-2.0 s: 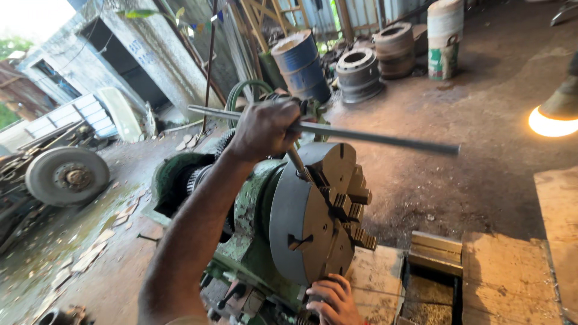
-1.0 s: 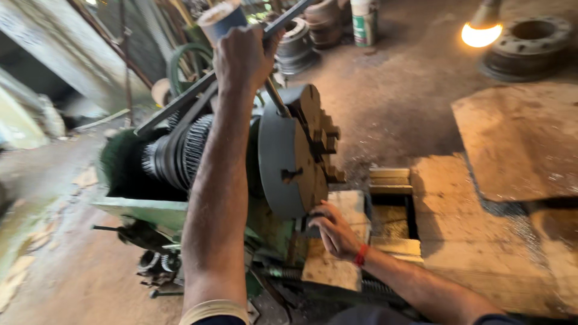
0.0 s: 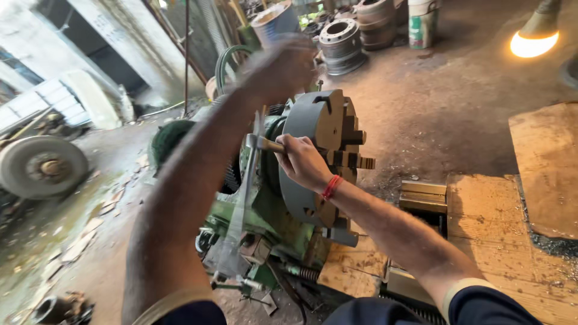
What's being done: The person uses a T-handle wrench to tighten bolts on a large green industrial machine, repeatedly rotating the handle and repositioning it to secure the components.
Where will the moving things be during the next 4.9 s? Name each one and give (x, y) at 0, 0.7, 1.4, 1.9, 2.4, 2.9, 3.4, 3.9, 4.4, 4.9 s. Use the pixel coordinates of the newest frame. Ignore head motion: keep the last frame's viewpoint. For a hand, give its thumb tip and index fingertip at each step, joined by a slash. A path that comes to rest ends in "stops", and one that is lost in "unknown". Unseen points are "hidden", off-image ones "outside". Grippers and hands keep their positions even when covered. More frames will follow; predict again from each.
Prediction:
T-handle chuck wrench: (256, 143) (252, 152) (258, 164) (256, 161) (273, 119) (258, 153) (277, 166) (246, 148) (248, 153) (249, 148)
stepped steel chuck jaw: (340, 159) (334, 162) (327, 166) stops
left hand: (334, 73)/(318, 67) (229, 122)/(220, 136) (290, 213)/(278, 220) (276, 218)/(277, 220) (290, 124)/(264, 108) (252, 189)/(248, 190) (310, 94)/(321, 81) (303, 175)/(298, 181) (303, 169)/(298, 171) (291, 202)/(290, 194)
right hand: (274, 153)/(275, 143) (279, 162)/(283, 155) (286, 170)/(294, 166) (289, 179)/(295, 176) (285, 167)/(286, 160) (279, 171)/(285, 163) (278, 177)/(289, 166) (281, 173)/(290, 168) (282, 174)/(291, 169) (277, 170)/(285, 164)

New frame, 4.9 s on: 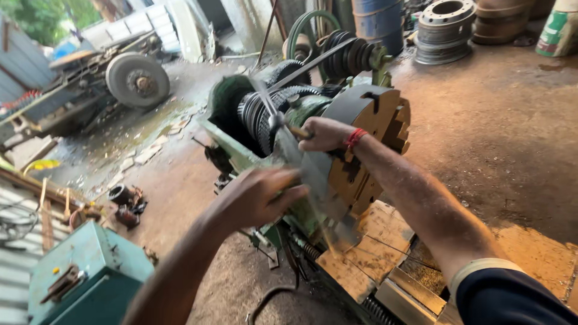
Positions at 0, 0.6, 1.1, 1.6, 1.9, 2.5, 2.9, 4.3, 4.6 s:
T-handle chuck wrench: (279, 122) (277, 113) (275, 124) (280, 133) (284, 140) (283, 133) (276, 136) (294, 127) (292, 126)
left hand: (291, 184)/(296, 177) (317, 139)/(301, 145) (312, 152)/(311, 136) (324, 156)/(327, 147) (271, 150)/(263, 156) (299, 204)/(286, 201) (265, 146)/(260, 149) (303, 209)/(297, 204) (319, 88)/(310, 78)
right hand: (304, 150)/(315, 148) (311, 146)/(317, 145) (305, 153)/(316, 152) (309, 155)/(320, 156) (311, 157)/(320, 157) (311, 155)/(317, 157) (309, 162)/(317, 162) (306, 145)/(311, 143) (304, 145)/(316, 145)

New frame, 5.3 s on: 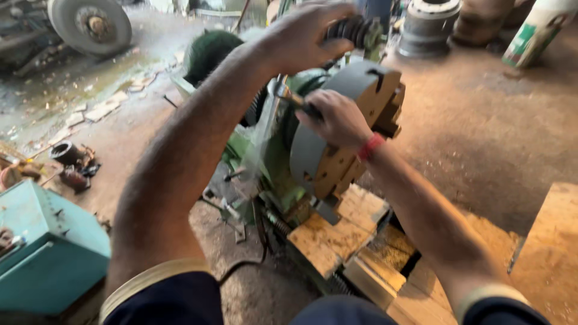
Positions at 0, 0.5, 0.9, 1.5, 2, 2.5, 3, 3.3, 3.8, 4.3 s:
T-handle chuck wrench: (284, 91) (289, 68) (295, 83) (321, 77) (278, 77) (287, 84) (272, 117) (292, 61) (266, 92) (264, 93)
stepped steel chuck jaw: (341, 121) (343, 116) (346, 111) (340, 118) (335, 114) (330, 117) (331, 116) (331, 110) (333, 116) (330, 116)
left hand: (341, 48)/(349, 13) (268, 204)/(274, 167) (369, 54)/(377, 24) (316, 102)/(313, 86) (300, 153)/(291, 145) (294, 89)/(281, 69) (297, 86)/(265, 29) (301, 70)/(292, 32) (241, 129)/(262, 107) (261, 109)/(261, 57)
right hand: (303, 117)/(309, 104) (328, 124)/(337, 93) (334, 123)/(340, 96) (326, 125)/(329, 93) (324, 135)/(332, 98) (323, 135)/(330, 99) (320, 131)/(328, 97) (321, 126)/(330, 89) (321, 129)/(328, 94) (321, 131)/(328, 95)

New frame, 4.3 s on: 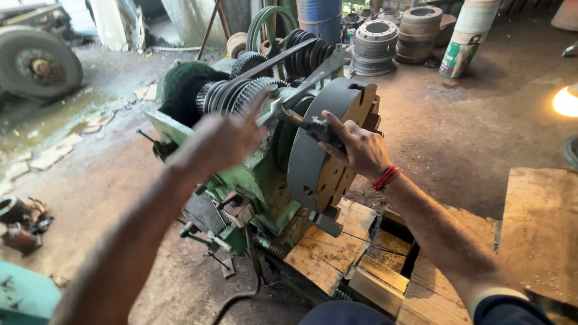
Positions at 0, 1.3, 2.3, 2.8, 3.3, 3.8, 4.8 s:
T-handle chuck wrench: (280, 110) (322, 96) (280, 118) (294, 132) (273, 100) (283, 101) (274, 105)
stepped steel chuck jaw: (325, 132) (327, 132) (328, 128) (331, 130) (329, 129) (337, 133) (374, 155)
left hand: (277, 125)/(275, 78) (325, 92)/(321, 76) (306, 94)/(285, 105) (314, 107)/(284, 58) (294, 70)/(290, 76) (281, 64)/(281, 23) (300, 83)/(305, 77)
right hand: (323, 145)/(328, 111) (321, 144)/(336, 109) (323, 139)/(335, 118) (321, 140)/(336, 122) (319, 138)/(335, 118) (328, 138)/(343, 123) (391, 147)/(386, 148)

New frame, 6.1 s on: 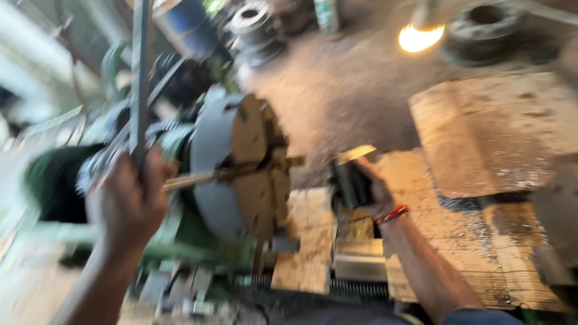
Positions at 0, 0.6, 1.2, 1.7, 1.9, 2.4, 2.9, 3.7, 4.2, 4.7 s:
T-handle chuck wrench: (144, 176) (160, 174) (144, 122) (147, 91) (149, 89) (153, 92) (151, 91) (145, 112) (146, 100) (135, 110)
stepped steel chuck jaw: (352, 178) (337, 201) (270, 150) (217, 127) (207, 130) (230, 136) (215, 124) stops
left hand: (158, 149)/(160, 152) (162, 164)/(171, 160) (148, 99)/(142, 106) (142, 54)/(143, 64) (149, 62)/(153, 73) (142, 70)/(142, 69) (156, 83)/(141, 57) (175, 69)/(184, 79) (192, 74)/(175, 81) (76, 104)/(106, 72)
right hand: (374, 157)/(341, 160) (330, 198)/(323, 193) (256, 163)/(264, 130) (204, 140)/(208, 110) (192, 144)/(193, 112) (204, 146)/(210, 117) (198, 145)/(203, 125) (199, 148)/(198, 127) (200, 154)/(198, 130) (201, 153)/(198, 125)

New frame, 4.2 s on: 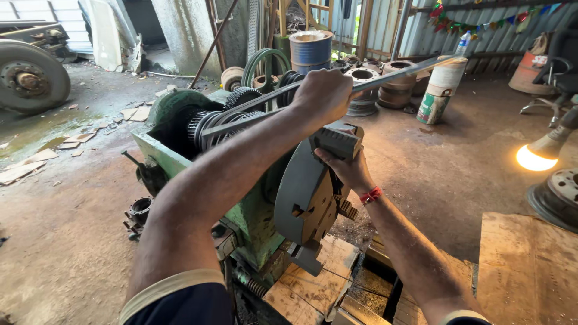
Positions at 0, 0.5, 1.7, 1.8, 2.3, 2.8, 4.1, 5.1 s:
T-handle chuck wrench: (312, 99) (303, 101) (301, 103) (313, 105) (296, 97) (299, 99) (287, 109) (289, 108)
stepped steel chuck jaw: (336, 141) (338, 138) (338, 148) (340, 150) (329, 145) (337, 148) (346, 162) (346, 162)
left hand: (353, 99)/(337, 97) (279, 80)/(302, 71) (296, 94)/(304, 95) (327, 86)/(324, 92) (307, 93)/(319, 94) (303, 78)/(308, 82) (312, 90)/(307, 99) (290, 85)/(298, 92)
right hand: (316, 152)/(322, 136) (318, 152)/(326, 133) (320, 159)/(324, 151) (322, 161)/(326, 149) (316, 157)/(322, 142) (323, 164)/(333, 137) (356, 237)/(372, 211) (368, 322)/(364, 309)

